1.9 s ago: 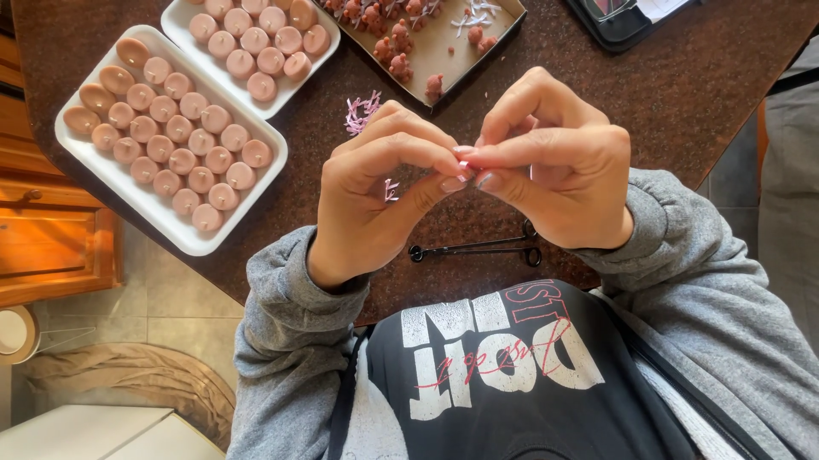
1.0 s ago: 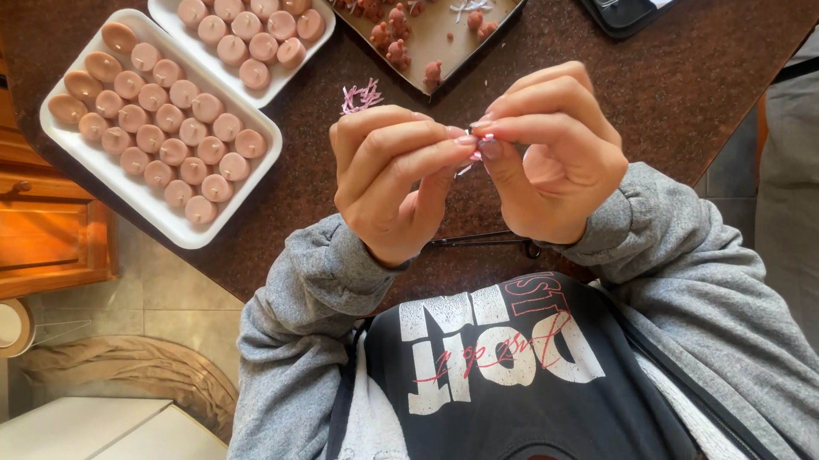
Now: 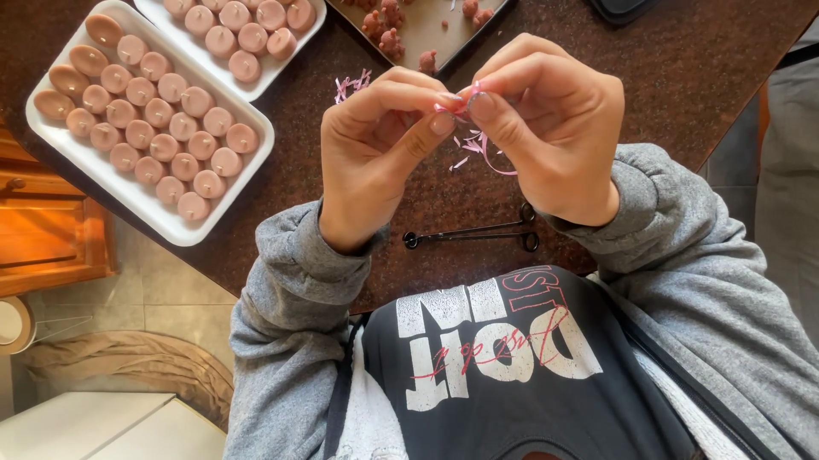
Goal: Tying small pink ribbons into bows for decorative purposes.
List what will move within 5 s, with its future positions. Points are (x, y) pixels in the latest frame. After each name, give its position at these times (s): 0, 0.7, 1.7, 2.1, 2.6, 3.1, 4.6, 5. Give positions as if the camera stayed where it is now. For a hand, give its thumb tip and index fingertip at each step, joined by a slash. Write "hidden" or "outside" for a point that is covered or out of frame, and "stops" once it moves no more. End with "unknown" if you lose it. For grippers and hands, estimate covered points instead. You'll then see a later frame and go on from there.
thin pink ribbon: (465, 105) (461, 109) (437, 105) (442, 112) (445, 145) (449, 151) (465, 150) (463, 130)
left hand: (449, 120)/(449, 108) (439, 108)/(451, 109) (426, 103)/(432, 103) (435, 113)/(429, 117) (441, 148)/(445, 150) (442, 154)/(441, 151) (456, 182)/(460, 160) (441, 125)/(446, 123)
right hand: (472, 93)/(473, 99) (466, 98)/(469, 98) (450, 114)/(444, 99) (461, 108)/(444, 105) (464, 127)/(440, 136) (459, 124)/(435, 135) (485, 141)/(475, 144) (470, 119)/(479, 118)

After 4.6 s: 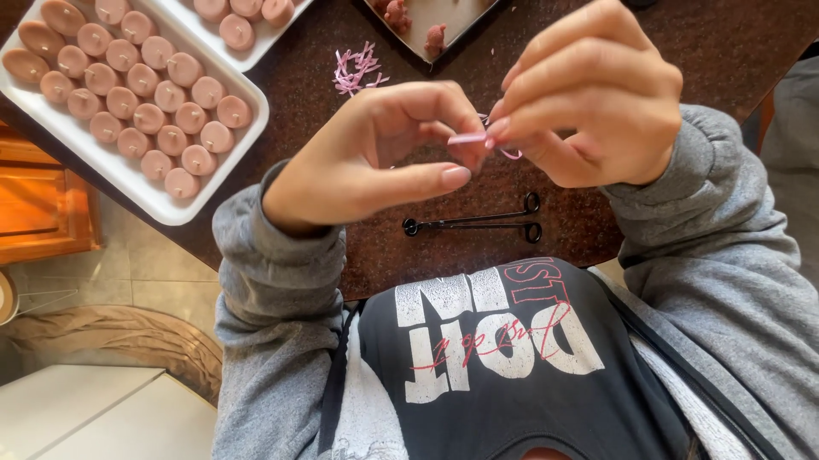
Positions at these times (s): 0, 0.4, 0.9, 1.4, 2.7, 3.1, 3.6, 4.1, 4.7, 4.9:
thin pink ribbon: (484, 137) (483, 114) (480, 115) (482, 114) (479, 119) (479, 111) (481, 99) (472, 107) (471, 102) (472, 95)
left hand: (473, 171)/(478, 148) (464, 108)/(467, 107) (467, 118)/(469, 110) (474, 101)/(474, 104) (465, 121)/(468, 109) (463, 108)/(463, 107) (460, 103)/(460, 96) (463, 105)/(467, 109) (454, 91)/(454, 103) (458, 93)/(460, 97)
right hand: (507, 128)/(493, 131) (489, 103)/(497, 102) (483, 109)/(489, 111) (486, 103)/(496, 106) (495, 110)/(493, 113) (487, 100)/(494, 103) (489, 90)/(500, 93) (481, 108)/(487, 106) (497, 88)/(495, 84) (466, 103)/(478, 96)

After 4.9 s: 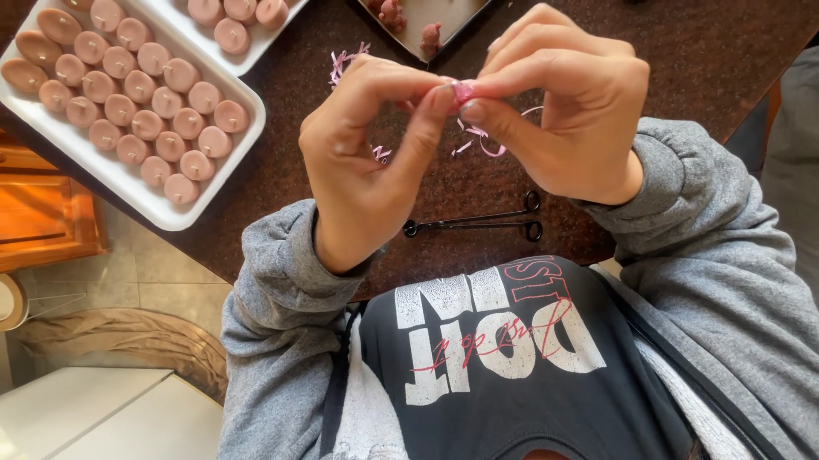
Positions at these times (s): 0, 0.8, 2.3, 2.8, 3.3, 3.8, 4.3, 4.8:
thin pink ribbon: (462, 92) (472, 131) (455, 87) (447, 68) (452, 73) (452, 76) (466, 81) (460, 76)
left hand: (447, 90)/(449, 95) (445, 118)/(428, 60) (445, 97)/(448, 64) (442, 75)/(434, 47) (447, 86)/(429, 62) (451, 87)/(436, 63) (458, 96)/(460, 71) (448, 90)/(460, 79)
right hand: (457, 100)/(469, 93) (478, 120)/(469, 129) (460, 89)/(455, 87) (455, 76)/(448, 71) (455, 79)/(453, 74) (456, 84)/(452, 83) (471, 81)/(468, 82) (454, 75)/(466, 66)

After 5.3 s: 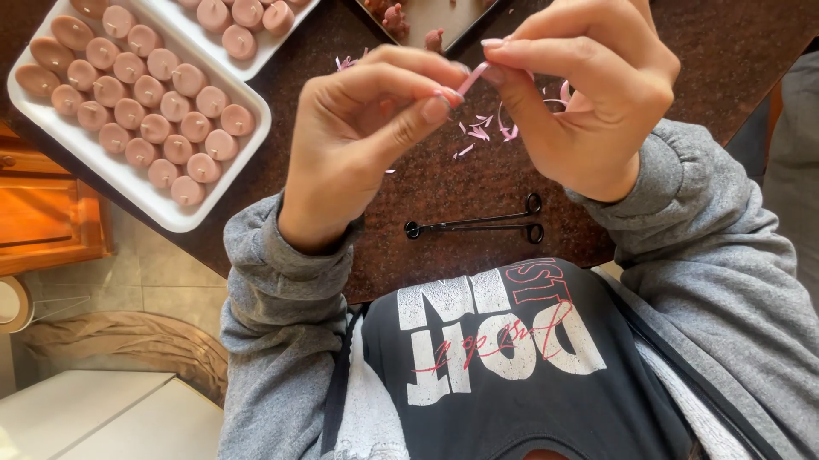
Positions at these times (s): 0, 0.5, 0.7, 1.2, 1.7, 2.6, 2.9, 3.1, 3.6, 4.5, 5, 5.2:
thin pink ribbon: (472, 79) (468, 94) (470, 102) (474, 93) (479, 105) (475, 134) (468, 122) (470, 129) (483, 116) (472, 107) stops
left hand: (446, 106)/(453, 103) (471, 115)/(472, 110) (468, 117)/(475, 121) (471, 109)/(471, 101) (462, 112)/(473, 99) (463, 137)/(464, 124) (455, 121)/(450, 120) (461, 128)/(455, 123) (472, 129)/(480, 121) (455, 112)/(458, 105) stops
right hand: (489, 48)/(494, 50) (473, 83)/(471, 78) (474, 101)/(465, 90) (477, 102)/(477, 89) (480, 89)/(486, 89) (464, 121)/(479, 125) (475, 109)/(480, 114) (486, 110)/(484, 114) (486, 99)/(500, 101) (475, 116)/(478, 101) (467, 94)/(475, 91) (467, 95)/(478, 95)

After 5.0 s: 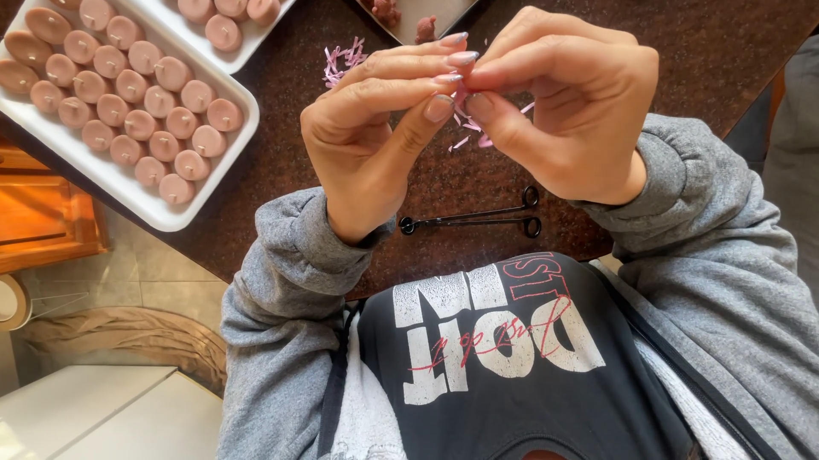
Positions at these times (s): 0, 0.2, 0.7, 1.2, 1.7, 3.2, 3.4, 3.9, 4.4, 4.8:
thin pink ribbon: (462, 97) (464, 98) (473, 96) (469, 100) (466, 106) (460, 107) (461, 95) (473, 77) (475, 84) (476, 83)
left hand: (447, 101)/(449, 94) (452, 103)/(453, 95) (457, 101)/(457, 87) (455, 112)/(435, 78) (455, 109)/(443, 89) (460, 97)/(435, 89) (467, 91)/(449, 88) (471, 86)/(463, 77) (470, 84)/(468, 81) (475, 88)/(473, 89)
right hand: (462, 85)/(471, 82) (462, 86)/(474, 86) (479, 78)/(492, 90) (474, 84)/(492, 93) (476, 89)/(486, 100) (460, 101)/(471, 105) (463, 101)/(470, 102) (469, 74)/(475, 76) stops

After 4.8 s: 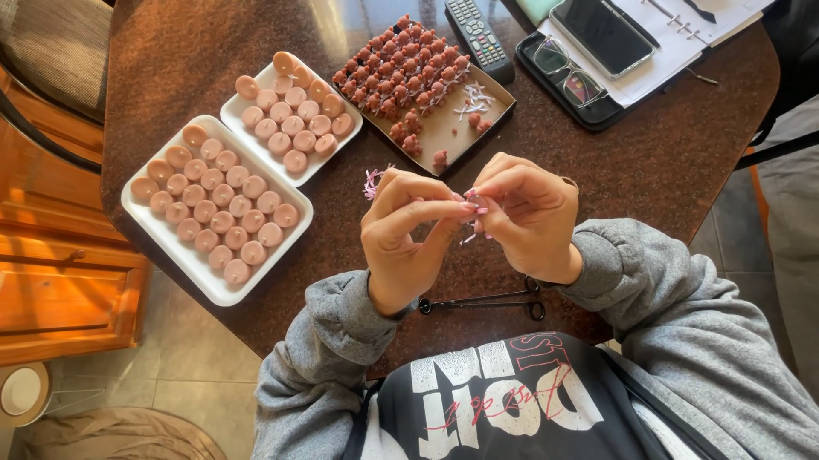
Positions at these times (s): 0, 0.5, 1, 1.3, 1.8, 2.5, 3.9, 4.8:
thin pink ribbon: (475, 203) (469, 199) (463, 197) (459, 202) (468, 250) (469, 285) (460, 255) (461, 252)
left hand: (474, 206)/(472, 207) (460, 203)/(462, 205) (449, 197)/(454, 201) (446, 202)/(452, 203) (460, 259)/(470, 253) (465, 284)/(473, 287) (455, 259)/(456, 253) (457, 258)/(455, 252)
right hand: (468, 196)/(476, 197) (465, 192)/(477, 197) (467, 196)/(464, 199) (464, 197)/(463, 202) (465, 243)/(475, 246) (470, 270)/(469, 276) (464, 254)/(465, 250) (461, 256)/(465, 251)

